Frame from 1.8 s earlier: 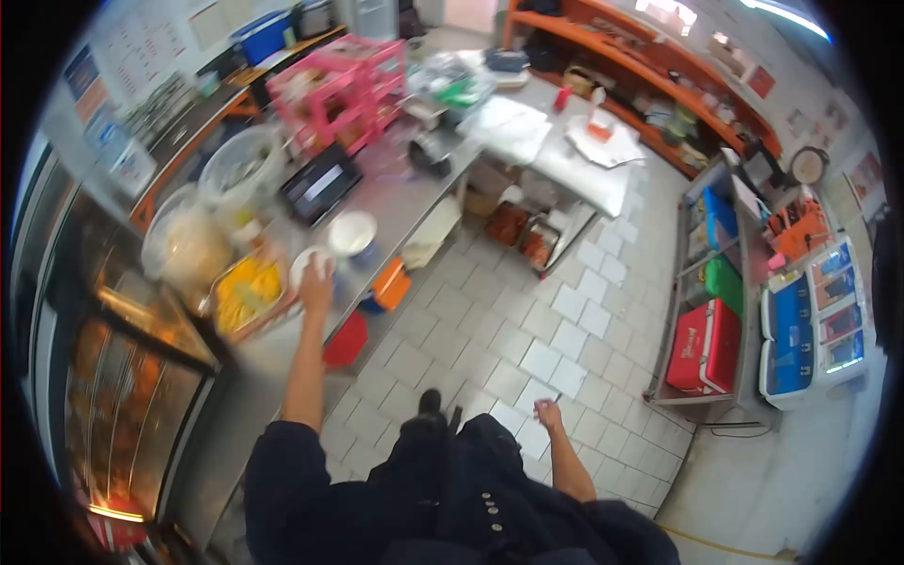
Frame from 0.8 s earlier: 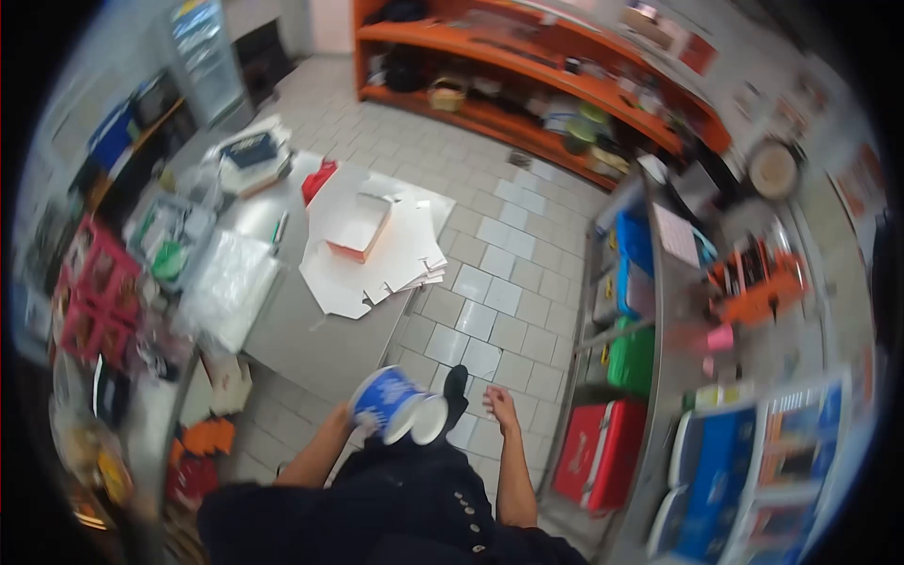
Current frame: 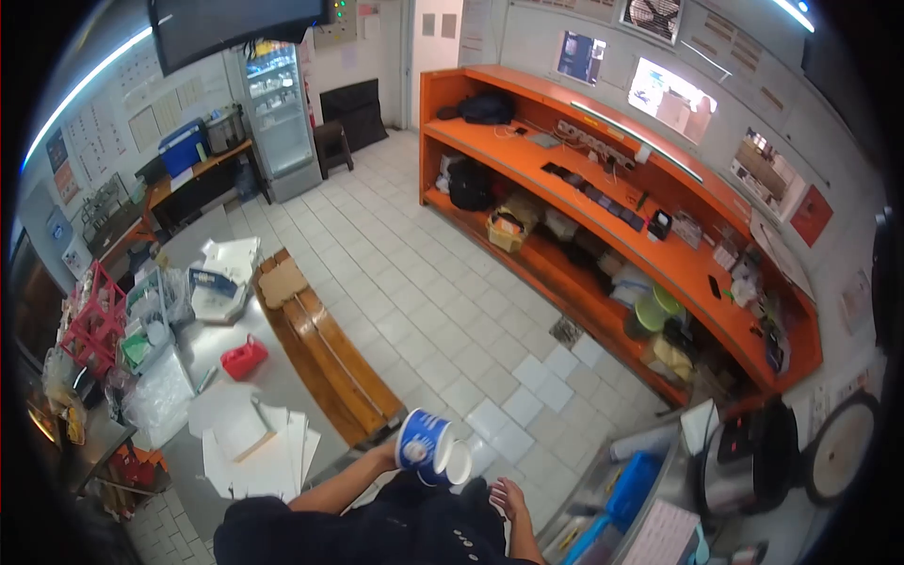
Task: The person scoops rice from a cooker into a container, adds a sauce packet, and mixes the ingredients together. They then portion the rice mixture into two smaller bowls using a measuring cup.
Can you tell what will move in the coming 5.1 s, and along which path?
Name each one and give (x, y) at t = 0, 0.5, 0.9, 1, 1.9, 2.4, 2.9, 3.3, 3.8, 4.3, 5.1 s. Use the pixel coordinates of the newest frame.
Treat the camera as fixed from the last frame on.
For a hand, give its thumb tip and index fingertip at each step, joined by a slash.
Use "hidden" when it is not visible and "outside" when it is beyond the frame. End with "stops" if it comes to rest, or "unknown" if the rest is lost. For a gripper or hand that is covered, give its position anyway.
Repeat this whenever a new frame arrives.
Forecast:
blue and white paper bowl: (424, 444) (419, 307) (407, 192) (377, 197) (279, 208) (232, 174) (190, 197) (171, 187) (161, 192) stops
blue and white paper bowl: (453, 466) (446, 306) (425, 175) (396, 180) (287, 204) (238, 169) (194, 196) (160, 197) (150, 203) stops
clear plastic container of yellow food: hidden hidden hidden hidden (139, 190) (139, 190) (139, 190) (139, 190) (139, 190) (138, 190) (156, 171)
translucent round plastic lid: hidden hidden hidden hidden (137, 185) (137, 185) (137, 185) (137, 185) (137, 185) (136, 186) (153, 167)
left hand: (430, 444)/(442, 434) (420, 295)/(432, 297) (413, 179)/(417, 179) (378, 194)/(377, 194) (281, 207)/(276, 211) (232, 173)/(227, 177) (189, 196)/(185, 201) (164, 189)/(164, 188) (156, 194)/(153, 195) (146, 197)/(144, 199) (142, 180)/(144, 181)
right hand: (503, 480)/(497, 480) (532, 343)/(532, 347) (489, 308)/(490, 313) (472, 283)/(472, 288) (327, 170)/(329, 173) (290, 177)/(291, 181) (210, 177)/(211, 179) (184, 176)/(185, 180) (155, 177)/(156, 180) (140, 186)/(143, 189) (160, 167)/(161, 167)

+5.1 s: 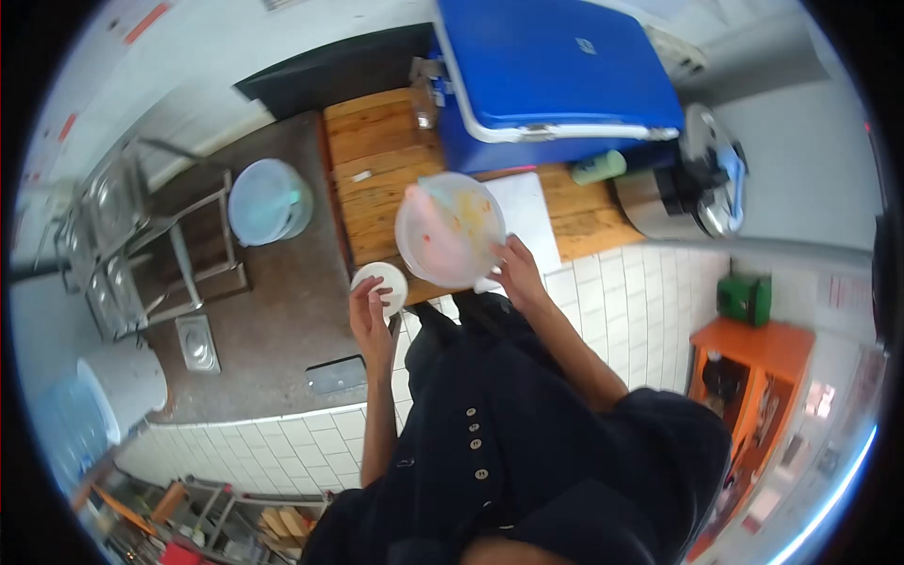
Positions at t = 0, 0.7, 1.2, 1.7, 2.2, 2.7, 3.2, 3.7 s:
clear plastic container of yellow food: (452, 232) (588, 215) (605, 215) (605, 215) (605, 215) (605, 215) (602, 215) (619, 217)
translucent round plastic lid: (449, 229) (588, 211) (614, 216) (636, 222) (614, 217) stops
mint green rice paddle: hidden hidden hidden (603, 209) (603, 210) (644, 225) (610, 225) (622, 217)
pink measuring scoop: (438, 237) (573, 212) (569, 220) stops
left hand: (377, 293)/(377, 280) (573, 230)/(562, 222) (559, 229)/(550, 229) (591, 183)/(585, 171) (602, 193)/(602, 184) (641, 251)/(638, 245) (596, 214)/(603, 208) (622, 211)/(625, 200)
right hand: (494, 243)/(501, 248) (604, 235)/(607, 236) (638, 230)/(638, 228) (644, 242)/(648, 239) (611, 245)/(615, 237) (646, 241)/(638, 246) (619, 248)/(617, 253) (728, 223)/(729, 223)

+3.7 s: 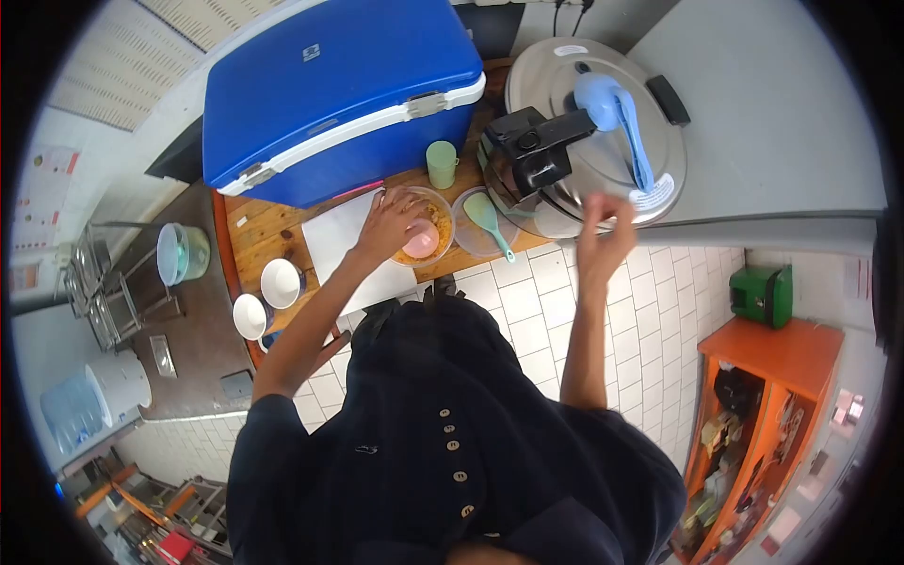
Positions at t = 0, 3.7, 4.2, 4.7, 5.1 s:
blue rice scoop: (607, 112) hidden hidden (613, 128) (502, 187)
silver rice cooker lid: (597, 134) hidden hidden (709, 102) (705, 98)

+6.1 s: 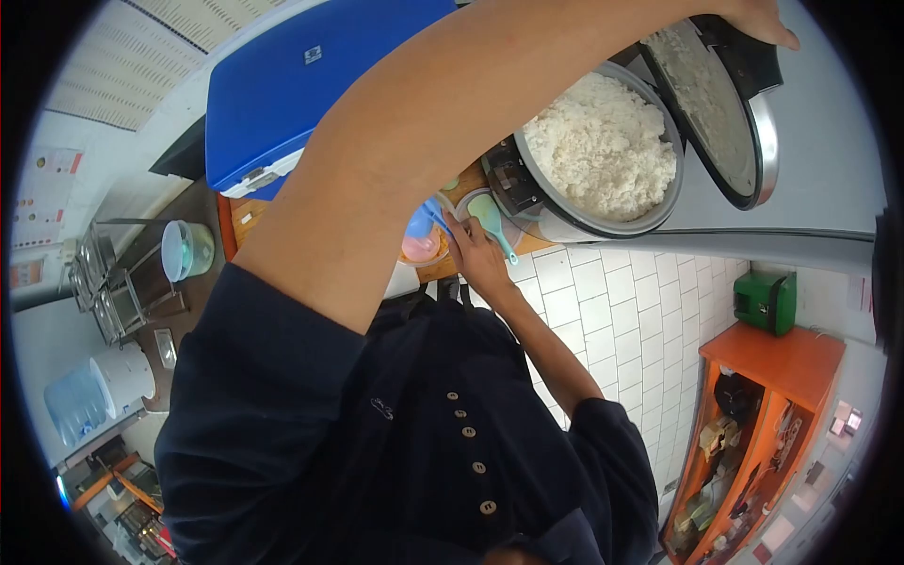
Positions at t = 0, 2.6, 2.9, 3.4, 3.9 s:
blue rice scoop: (424, 219) (573, 136) (602, 106) (458, 216) (429, 204)
silver rice cooker lid: (716, 109) (712, 102) (714, 103) (647, 133) (604, 135)
left hand: (791, 43)/(752, 6) (796, 39)/(763, 20) (795, 38)/(763, 21) (652, 114)/(669, 78) (558, 163)/(550, 133)
right hand: (458, 241)/(453, 212) (598, 174)/(591, 182) (622, 153)/(609, 157) (485, 251)/(477, 255) (454, 246)/(458, 228)

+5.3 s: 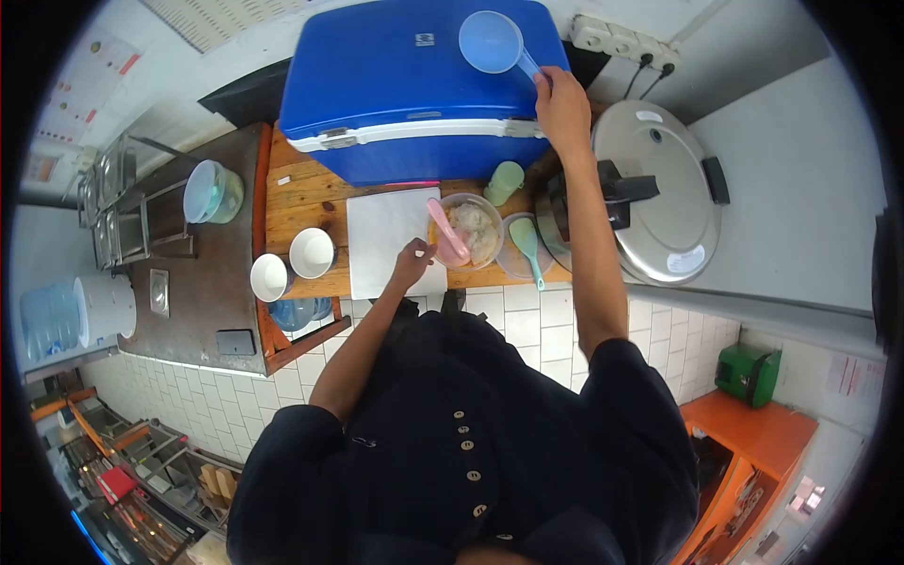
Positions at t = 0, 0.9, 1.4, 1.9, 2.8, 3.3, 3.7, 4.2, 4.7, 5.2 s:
blue and white paper bowl: (270, 277) (270, 277) (270, 277) (270, 278) (279, 241) (269, 247) stops
pink measuring scoop: (449, 243) (459, 245) (472, 236) (440, 239) (435, 241) (433, 261) (443, 257) (443, 257) hidden hidden
blue rice scoop: (497, 45) (470, 37) (470, 37) (470, 37) (470, 37) (470, 37) (470, 37) hidden hidden hidden
left hand: (435, 247)/(429, 251) (428, 245)/(425, 247) (404, 256)/(406, 260) (267, 295)/(272, 300) (296, 252)/(296, 248) (285, 261)/(269, 260) (382, 377)/(394, 379) (476, 452)/(490, 443) (451, 557)/(450, 549) outside
right hand: (541, 75)/(545, 70) (458, 248)/(470, 235) (473, 244)/(487, 241) (419, 242)/(424, 230) (403, 258)/(405, 256) (378, 266)/(379, 263) (410, 349)/(409, 348) (417, 345)/(423, 339) (395, 451)/(400, 441) outside

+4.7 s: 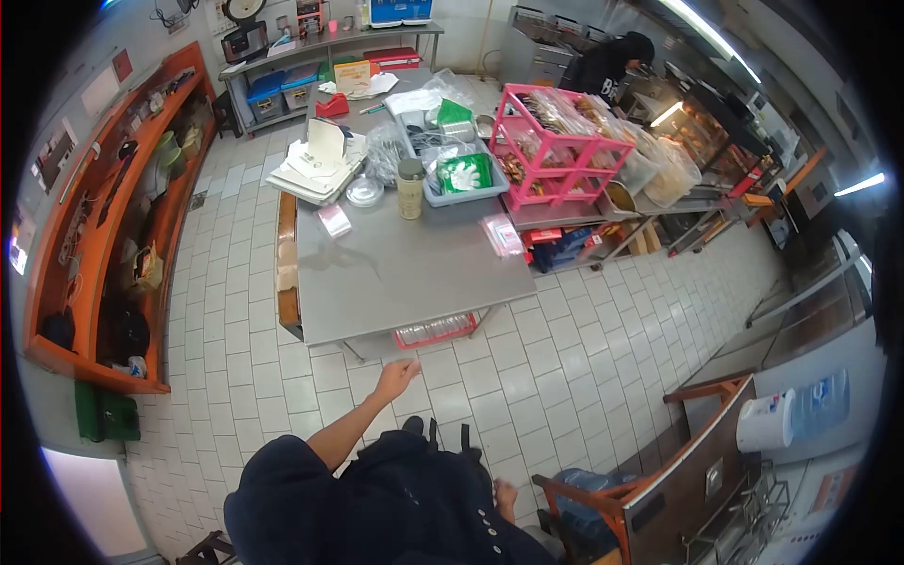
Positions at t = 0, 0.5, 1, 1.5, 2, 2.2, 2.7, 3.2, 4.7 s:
left hand: (416, 362)/(417, 369) (422, 269)/(403, 255) (422, 266)/(407, 252) (421, 268)/(406, 254) (413, 265)/(397, 258) (454, 270)/(433, 261) (572, 356)/(564, 350) (585, 333)/(581, 334) (523, 340)/(517, 339)
right hand: (498, 475)/(494, 483) (511, 275)/(516, 267) (503, 246)/(515, 236) (496, 249)/(504, 235) (565, 297)/(576, 293) (553, 349)/(548, 357) (627, 435)/(624, 436) (604, 383)/(602, 383) (558, 263)/(562, 287)

